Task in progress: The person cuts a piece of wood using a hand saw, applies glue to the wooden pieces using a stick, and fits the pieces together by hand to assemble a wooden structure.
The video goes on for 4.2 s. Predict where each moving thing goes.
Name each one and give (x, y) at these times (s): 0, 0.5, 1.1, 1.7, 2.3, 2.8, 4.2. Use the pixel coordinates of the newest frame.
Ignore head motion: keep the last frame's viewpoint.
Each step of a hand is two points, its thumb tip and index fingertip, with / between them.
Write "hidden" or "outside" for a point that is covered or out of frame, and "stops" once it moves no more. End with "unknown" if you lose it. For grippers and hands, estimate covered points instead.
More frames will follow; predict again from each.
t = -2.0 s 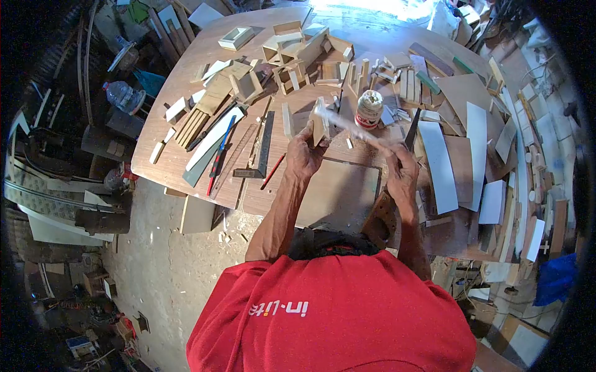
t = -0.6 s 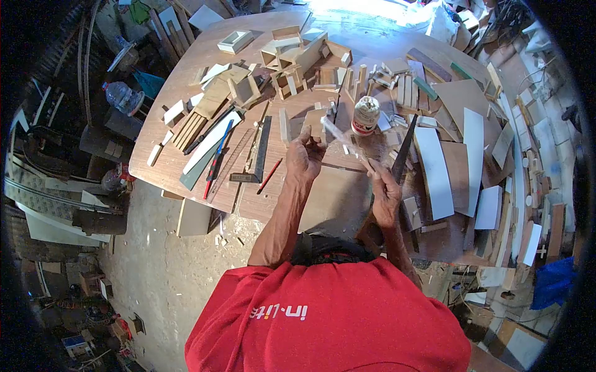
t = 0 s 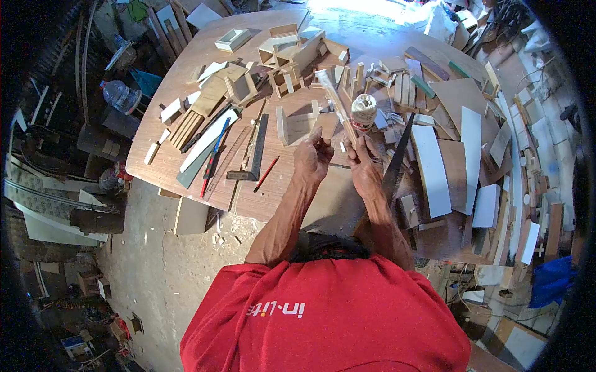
wooden glue stick: (337, 106) (362, 138) (358, 139) (358, 140) (396, 116) (382, 94) (395, 116)
small brown plywood panel: (324, 126) (310, 119) (304, 115) (311, 118) (311, 122) (312, 134) (326, 116)
left hand: (316, 128)/(318, 133) (302, 120)/(305, 123) (298, 119)/(298, 126) (303, 120)/(306, 121) (304, 125)/(304, 131) (305, 136)/(303, 143) (317, 118)/(320, 124)
right hand: (362, 138)/(352, 132) (380, 165)/(373, 159) (391, 162)/(382, 165) (380, 168)/(368, 167) (420, 138)/(419, 140) (392, 82)/(400, 84) (426, 130)/(420, 129)

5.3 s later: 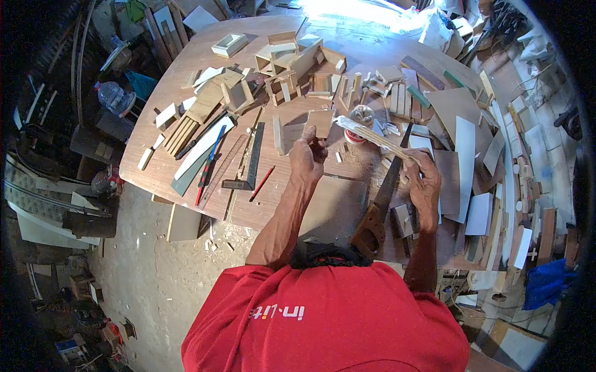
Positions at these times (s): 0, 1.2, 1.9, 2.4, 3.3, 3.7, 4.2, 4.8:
wooden glue stick: (374, 138) (362, 147) (396, 123) (374, 108) (367, 107) stops
small brown plywood panel: (318, 125) (312, 119) (308, 125) (297, 141) (295, 137) (299, 135) (302, 135) (304, 134)
left hand: (310, 126)/(313, 134) (305, 124)/(308, 132) (302, 129)/(300, 134) (290, 144)/(290, 141) (289, 144)/(295, 140) (291, 143)/(296, 143) (293, 144)/(295, 146) (296, 145)/(297, 145)
right hand: (406, 160)/(404, 154) (398, 167)/(394, 162) (426, 138)/(423, 135) (389, 101)/(390, 98) (376, 86)/(382, 73) (389, 146)/(392, 140) (363, 158)/(362, 153) (351, 162)/(350, 159)

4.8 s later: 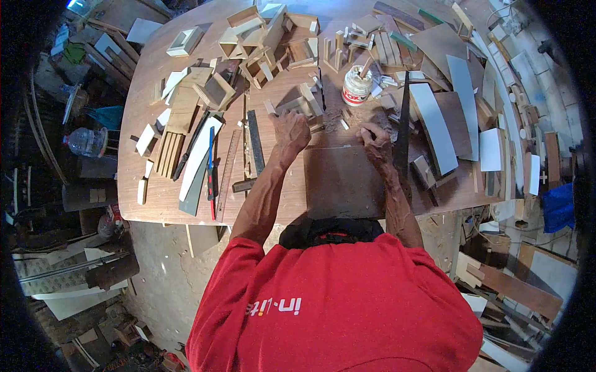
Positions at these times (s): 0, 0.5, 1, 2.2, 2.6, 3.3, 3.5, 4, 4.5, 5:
small brown plywood panel: (304, 113) (304, 114) (303, 118) (291, 126) stops
left hand: (300, 126)/(301, 126) (301, 127)/(302, 127) (300, 131)/(302, 114) (282, 140)/(277, 119) (283, 140)/(277, 119) (281, 144)/(278, 118) (287, 143)/(276, 117) (283, 143)/(277, 118) (290, 142)/(278, 118) (283, 140)/(278, 120)
right hand: (363, 129)/(360, 126) (351, 127)/(349, 122) (320, 119)/(320, 103) (307, 123)/(305, 123) (307, 122)/(305, 122) (307, 122)/(304, 124) (308, 123)/(305, 124) (305, 124)/(303, 123) (306, 124)/(304, 124) (310, 123)/(304, 123)

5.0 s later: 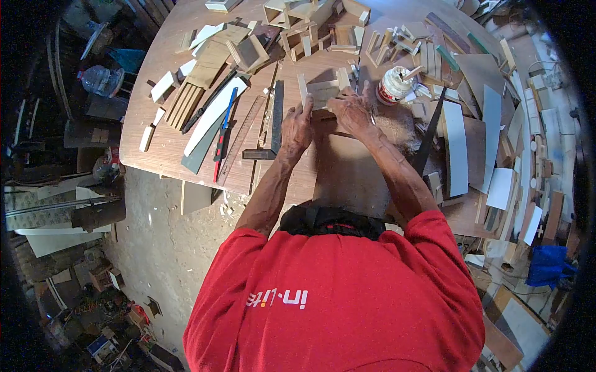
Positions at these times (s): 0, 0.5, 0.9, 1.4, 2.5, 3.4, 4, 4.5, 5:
small brown plywood panel: (321, 108) (321, 108) (329, 107) (336, 102) hidden hidden hidden hidden (334, 103)
left hand: (308, 118)/(309, 97) (313, 121)/(306, 92) (313, 127)/(293, 99) (336, 114)/(342, 96) (344, 111)/(339, 103) (345, 113)/(341, 107) (344, 110)/(341, 106) (344, 113)/(343, 88) (312, 130)/(300, 102)
right hand: (341, 108)/(334, 107) (337, 107)/(329, 101) (354, 119)/(352, 108) (361, 122)/(359, 114) (358, 118)/(356, 123) (358, 121)/(359, 120) (357, 118)/(359, 116) (361, 117)/(360, 112) (361, 105)/(359, 93)

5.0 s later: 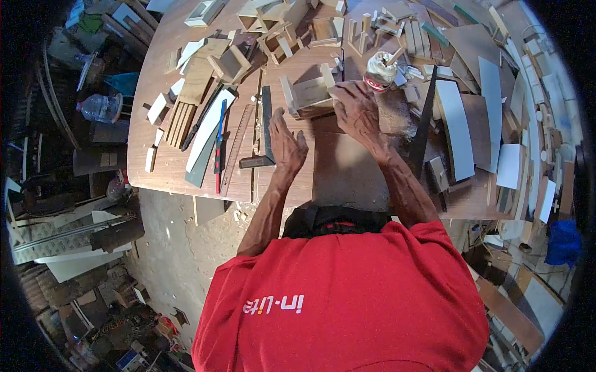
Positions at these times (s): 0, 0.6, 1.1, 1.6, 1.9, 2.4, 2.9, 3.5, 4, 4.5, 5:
small brown plywood panel: (315, 103) (311, 105) (312, 106) (312, 106) (312, 106) (312, 107) (316, 105) (321, 102) (327, 99) stops
left hand: (299, 133)/(281, 108) (298, 125)/(282, 98) (299, 119)/(281, 97) (297, 121)/(281, 98) (298, 120)/(282, 98) (299, 121)/(277, 99) (297, 124)/(281, 103) (305, 131)/(287, 108) (306, 126)/(297, 94) (303, 116)/(315, 90) (305, 120)/(318, 90)
right hand: (342, 100)/(338, 89) (332, 107)/(328, 104) (333, 110)/(328, 106) (335, 110)/(329, 106) (334, 110)/(329, 107) (333, 111)/(327, 100) (345, 118)/(350, 93) (344, 110)/(352, 85) (339, 117)/(345, 104) (314, 132)/(313, 133) (312, 130)/(310, 125)

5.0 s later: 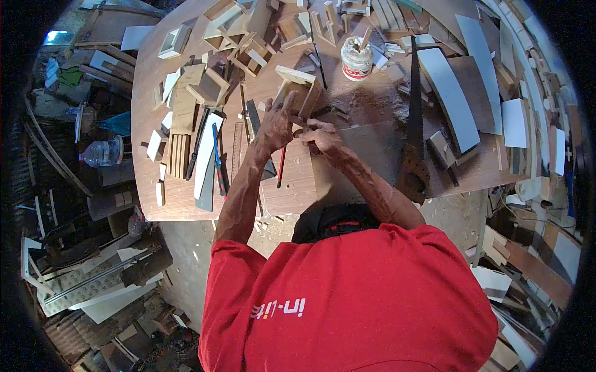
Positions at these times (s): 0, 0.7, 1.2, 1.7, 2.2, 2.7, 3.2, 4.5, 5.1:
left hand: (293, 127)/(296, 94) (299, 117)/(301, 88) (311, 96)/(310, 95) (315, 92)/(317, 94) (315, 93)/(317, 94) (313, 92)/(316, 92) (315, 94)/(315, 94) stops
right hand: (300, 136)/(297, 131) (324, 109)/(323, 95) (320, 106)/(315, 104) (316, 97)/(310, 92) (320, 103)/(314, 105) (329, 85)/(323, 84) (319, 97)/(316, 99) (326, 98)/(329, 73) (320, 103)/(322, 87)

